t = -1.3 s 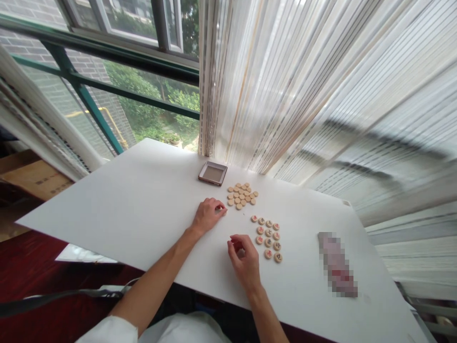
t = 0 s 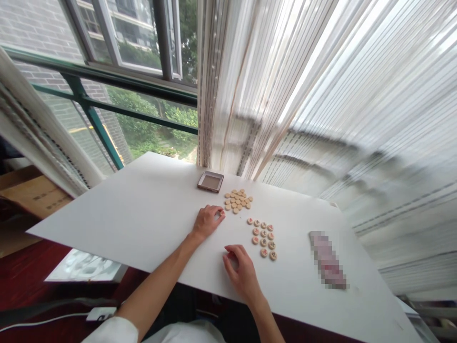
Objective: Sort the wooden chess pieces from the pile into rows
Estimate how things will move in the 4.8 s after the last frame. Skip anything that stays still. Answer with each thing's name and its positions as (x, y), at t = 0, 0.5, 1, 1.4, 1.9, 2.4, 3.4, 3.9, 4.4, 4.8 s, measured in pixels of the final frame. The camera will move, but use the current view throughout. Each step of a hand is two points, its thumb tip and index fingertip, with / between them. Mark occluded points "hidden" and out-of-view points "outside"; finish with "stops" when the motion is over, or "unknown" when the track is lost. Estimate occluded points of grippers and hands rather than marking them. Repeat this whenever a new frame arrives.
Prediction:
round wooden chess piece with dark character: (228, 208) hidden hidden hidden hidden hidden (235, 244) (234, 246) (232, 247) (231, 250)
left hand: (223, 216)/(224, 212) (229, 216)/(233, 208) (234, 234)/(240, 228) (231, 247)/(234, 247) (228, 254)/(234, 252) (230, 250)/(235, 248) (233, 249)/(233, 243) (233, 250)/(234, 242) (232, 252)/(235, 244) (231, 257)/(235, 250)
right hand: (228, 256)/(224, 249) (235, 254)/(231, 250) (239, 250)/(236, 246) (240, 250)/(236, 246) (236, 252)/(232, 249) (234, 254)/(233, 245) (238, 251)/(236, 242) (239, 250)/(235, 240) (238, 250)/(234, 242) (235, 251)/(234, 250)

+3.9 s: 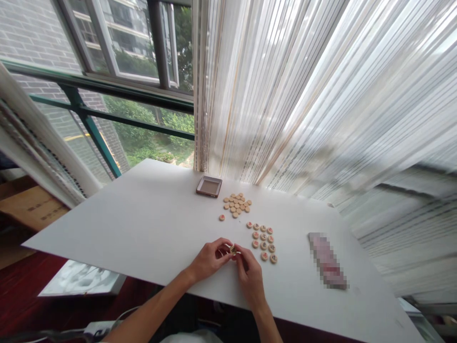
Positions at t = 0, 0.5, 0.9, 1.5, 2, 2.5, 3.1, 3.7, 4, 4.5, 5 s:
right hand: (239, 255)/(234, 245) (238, 255)/(234, 247) (235, 256)/(234, 255) (239, 254)/(236, 252) (237, 256)/(235, 248) (235, 258)/(234, 251) (232, 259)/(231, 251) (237, 256)/(234, 247) (236, 256)/(234, 251) (238, 254)/(235, 254) (238, 256)/(236, 251)

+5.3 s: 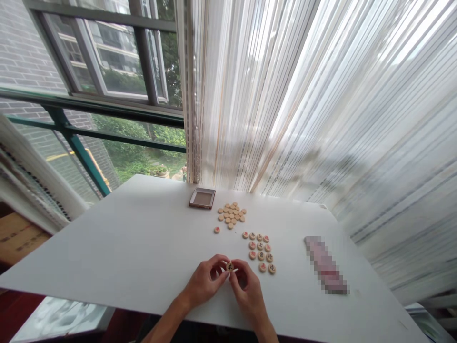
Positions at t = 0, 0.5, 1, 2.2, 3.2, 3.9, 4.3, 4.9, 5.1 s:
round wooden chess piece with dark character: (231, 267) (229, 263) (230, 267) (233, 264) (232, 267) (232, 267) (235, 261) (245, 248) (246, 250)
left hand: (228, 271)/(231, 264) (230, 267)/(229, 264) (230, 265)/(228, 270) (227, 267)/(228, 266) (227, 276)/(229, 267) (231, 275)/(231, 268) (232, 266)/(233, 259) (242, 251)/(242, 246) (242, 253)/(243, 248)
right hand: (232, 271)/(231, 263) (230, 271)/(229, 265) (228, 275)/(227, 265) (230, 268)/(228, 265) (229, 270)/(229, 269) (234, 263)/(230, 272) (241, 268)/(235, 261) (299, 274)/(298, 266) (295, 272)/(294, 265)

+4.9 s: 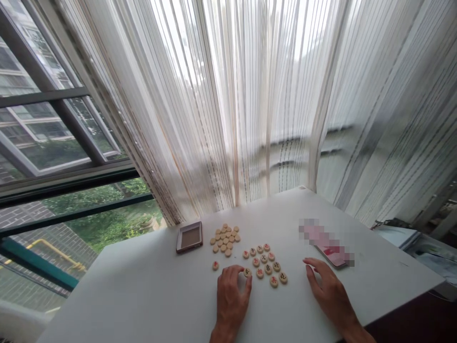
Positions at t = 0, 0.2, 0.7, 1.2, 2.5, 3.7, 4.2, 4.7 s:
left hand: (248, 276)/(246, 271) (249, 278)/(248, 272) (250, 281)/(249, 274) (250, 279)/(247, 268) (238, 261)/(242, 247) (250, 309)/(249, 300) (252, 316)/(251, 303) (252, 314)/(250, 303)
right hand: (308, 269)/(304, 261) (304, 269)/(302, 261) (301, 269)/(299, 261) (302, 269)/(299, 261) (303, 270)/(300, 264) (257, 310)/(252, 301) (254, 314)/(250, 307) (254, 313)/(248, 304)

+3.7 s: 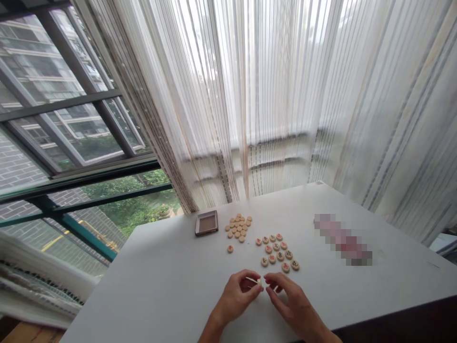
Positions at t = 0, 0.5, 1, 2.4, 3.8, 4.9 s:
left hand: (262, 287)/(261, 280) (264, 292)/(263, 282) (264, 291)/(262, 282) (270, 292)/(268, 285) (267, 283)/(271, 289) (270, 295)/(269, 286)

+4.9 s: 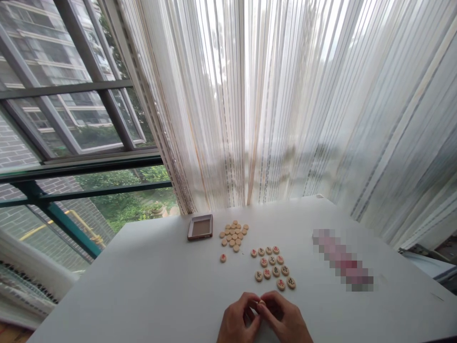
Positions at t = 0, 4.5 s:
round wooden chess piece with red character: (261, 303) (223, 268)
left hand: (262, 314)/(261, 303) (224, 268)/(223, 265)

